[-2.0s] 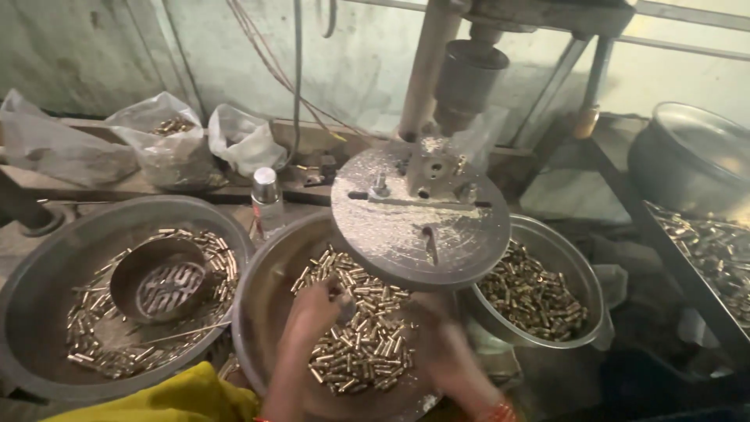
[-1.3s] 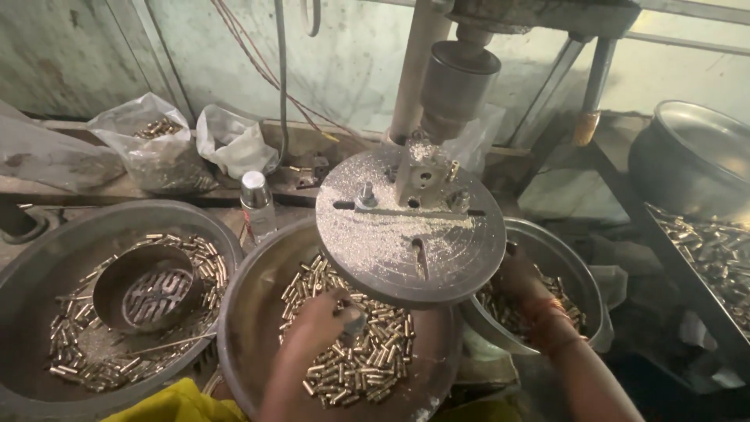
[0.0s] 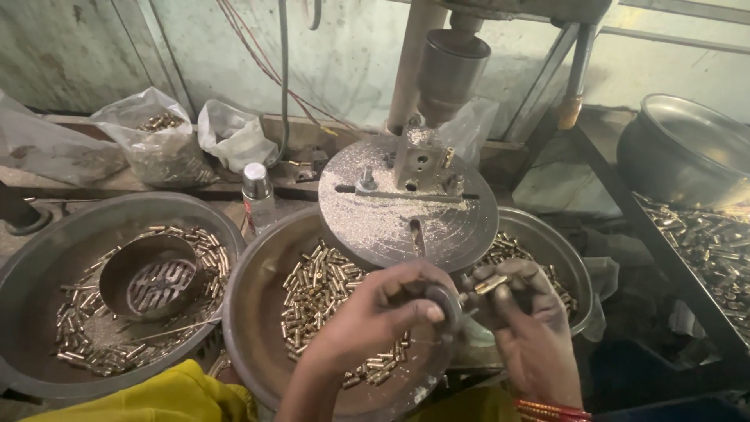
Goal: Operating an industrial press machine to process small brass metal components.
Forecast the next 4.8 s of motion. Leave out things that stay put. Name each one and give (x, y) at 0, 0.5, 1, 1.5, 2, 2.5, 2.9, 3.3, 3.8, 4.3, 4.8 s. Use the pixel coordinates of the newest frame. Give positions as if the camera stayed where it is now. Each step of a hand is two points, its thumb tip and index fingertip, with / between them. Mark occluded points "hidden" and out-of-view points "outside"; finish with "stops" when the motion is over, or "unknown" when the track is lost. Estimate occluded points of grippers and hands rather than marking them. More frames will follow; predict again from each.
round metal knob holder: (443, 307) (435, 282) (401, 183) (420, 174) (419, 176) (427, 181) (424, 178) (427, 180) (380, 202) (390, 199) (421, 185)
small brass sleeve: (491, 284) (462, 278) (416, 156) hidden hidden hidden hidden hidden hidden hidden hidden
small brass sleeve: hidden hidden hidden hidden hidden hidden hidden hidden (509, 209) (416, 197) hidden
left hand: (439, 315)/(452, 298) (430, 277)/(443, 264) (404, 196)/(412, 165) (400, 200)/(426, 162) (414, 185)/(393, 116) (423, 189)/(401, 123) (413, 191)/(415, 147) (418, 190)/(437, 165) (384, 213)/(384, 185) (388, 206)/(399, 183) (399, 199)/(413, 165)
right hand: (500, 286)/(499, 271) (474, 280)/(482, 270) (451, 253)/(450, 232) (454, 271)/(433, 248) (530, 132)/(597, 88) (542, 28)/(543, 10) (515, 127)/(509, 123) (471, 253)/(471, 247) (518, 212)/(519, 204) (430, 188)/(425, 184) (452, 197)/(448, 184)

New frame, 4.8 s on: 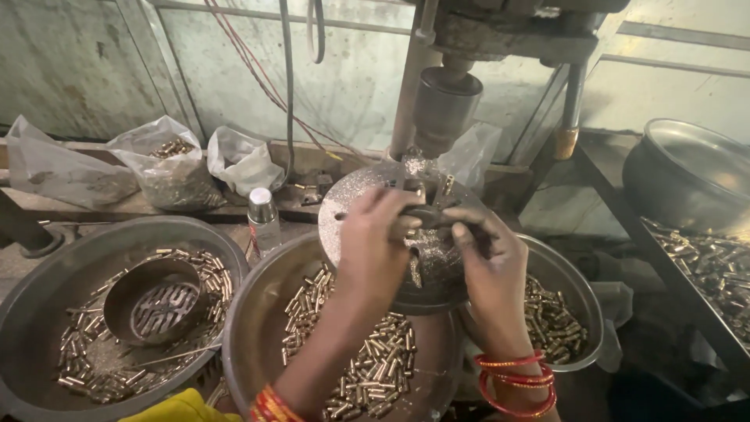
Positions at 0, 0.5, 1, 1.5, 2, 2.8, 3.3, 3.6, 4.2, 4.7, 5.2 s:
round metal knob holder: (424, 216) (424, 204) (425, 212) (421, 210) (393, 229) (413, 252) (380, 223) (410, 215) (425, 209) (426, 200) (423, 200)
press lever with orange tip: (572, 110) (566, 79) (569, 95) (572, 111) (572, 111) (572, 111) (572, 111) (572, 111) (561, 77) (566, 89) (571, 103)
small brass sleeve: hidden hidden hidden hidden hidden (439, 243) (416, 201) (417, 194) hidden hidden hidden
left hand: (403, 229)/(416, 197) (424, 207)/(402, 138) (418, 214)/(393, 154) (423, 217)/(431, 193) (400, 239)/(401, 211) (409, 258)/(420, 237) (379, 229)/(376, 202) (400, 224)/(412, 194) (423, 210)/(395, 139) (419, 208)/(401, 149) (422, 209)/(433, 185)
right hand: (456, 228)/(451, 215) (531, 83)/(548, 60) (540, 67)/(534, 58) (489, 284)/(486, 278) (481, 276)/(484, 266) (448, 236)/(446, 228) (413, 207)/(425, 219) (441, 246)/(440, 223) (531, 81)/(542, 60) (537, 57)/(527, 48) (467, 270)/(467, 259)

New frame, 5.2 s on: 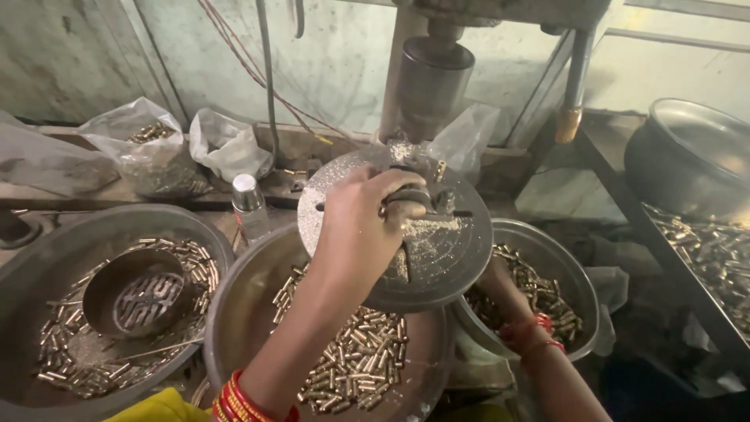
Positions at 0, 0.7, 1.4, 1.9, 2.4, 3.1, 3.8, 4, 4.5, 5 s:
round metal knob holder: (408, 197) (374, 225) (390, 232) (412, 202) (407, 192) (409, 195) (413, 195) (393, 219) (365, 218) (390, 223)
press lever with orange tip: (575, 90) (575, 90) (575, 90) (575, 90) (575, 60) (562, 63) (571, 86) stops
small brass sleeve: hidden (480, 216) (415, 224) hidden hidden hidden hidden hidden hidden hidden
small brass sleeve: hidden hidden hidden hidden hidden hidden hidden hidden (451, 214) (415, 214)
left hand: (406, 207)/(419, 180) (375, 231)/(383, 217) (387, 238)/(395, 218) (390, 219)/(406, 190) (398, 195)/(374, 126) (401, 201)/(385, 153) (407, 205)/(422, 181) (401, 229)/(404, 201) (368, 224)/(370, 198) (382, 225)/(395, 209)
right hand: (460, 263)/(460, 251) (494, 220)/(497, 204) (427, 227)/(425, 214) (447, 217)/(438, 206) (525, 73)/(560, 28) (521, 66)/(516, 47) (464, 272)/(464, 275) (466, 272)/(466, 276) (473, 216)/(473, 201) (426, 214)/(429, 203)

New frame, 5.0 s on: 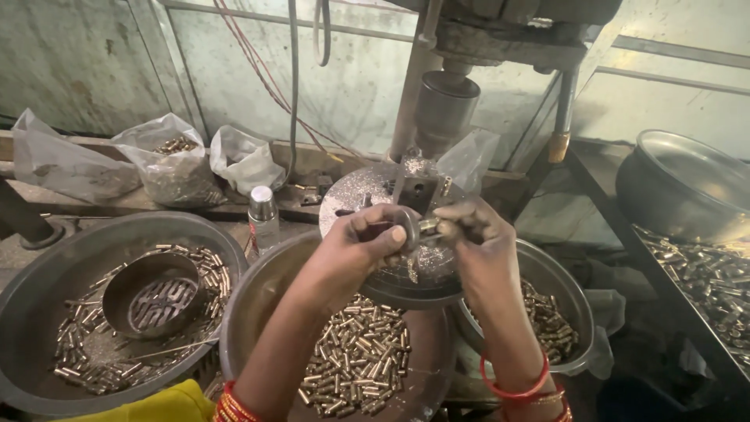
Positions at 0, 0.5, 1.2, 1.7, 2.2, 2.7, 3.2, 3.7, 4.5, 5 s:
round metal knob holder: (407, 231) (420, 212) (422, 201) (423, 199) (422, 208) (398, 215) (410, 230) (408, 238) (418, 228) (432, 253)
press lever with orange tip: (564, 115) (564, 115) (562, 97) (562, 86) (567, 114) stops
small brass sleeve: hidden hidden hidden hidden hidden hidden hidden hidden (522, 230) (454, 248)
left hand: (400, 232)/(411, 219) (404, 223)/(412, 198) (420, 207)/(397, 141) (408, 206)/(400, 155) (411, 216)/(430, 191) (406, 228)/(410, 202) (397, 237)/(424, 219) (409, 245)/(425, 229) (418, 233)/(425, 217) (428, 257)/(436, 238)
right hand: (439, 224)/(442, 214) (451, 221)/(446, 209) (531, 78)/(527, 60) (524, 106)/(512, 97) (461, 281)/(461, 273) (475, 278)/(476, 269) (465, 275)/(463, 264) (469, 274)/(465, 266) (527, 238)/(528, 222) (463, 244)/(452, 233)

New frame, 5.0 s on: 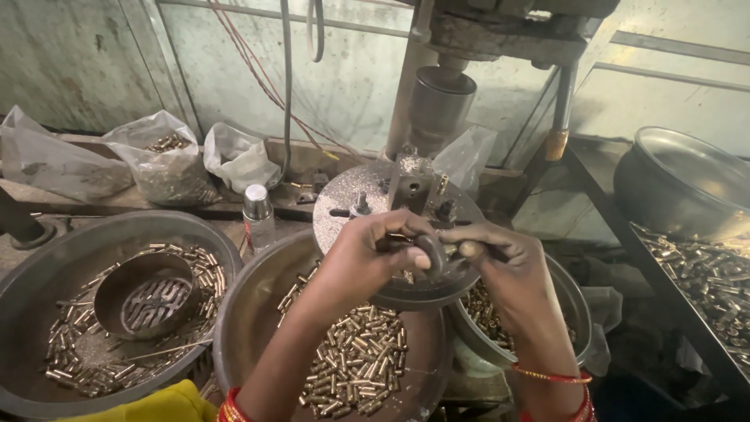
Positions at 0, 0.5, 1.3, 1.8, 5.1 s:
round metal knob holder: (430, 254) (394, 216) (413, 204) (427, 220) (428, 199)
small brass sleeve: (452, 249) (411, 195) hidden hidden hidden
left hand: (425, 258)/(434, 239) (386, 216)/(399, 197) (403, 201)/(384, 138) (413, 203)/(395, 140) unknown
right hand: (462, 244)/(450, 233) (454, 224)/(450, 206) (517, 184)/(535, 159) (539, 81)/(541, 56) unknown

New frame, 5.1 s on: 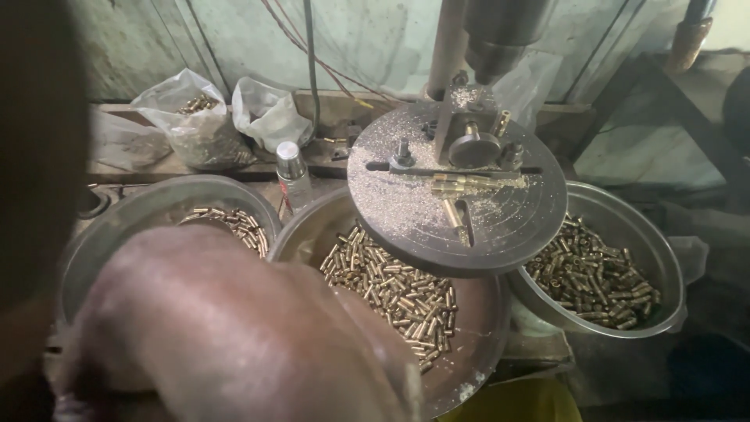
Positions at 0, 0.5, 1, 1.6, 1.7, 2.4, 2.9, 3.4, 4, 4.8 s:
round metal knob holder: (475, 150) (475, 150) (475, 150) (460, 164) (462, 165) (423, 225) (412, 220) (428, 222) (447, 195) (437, 209)

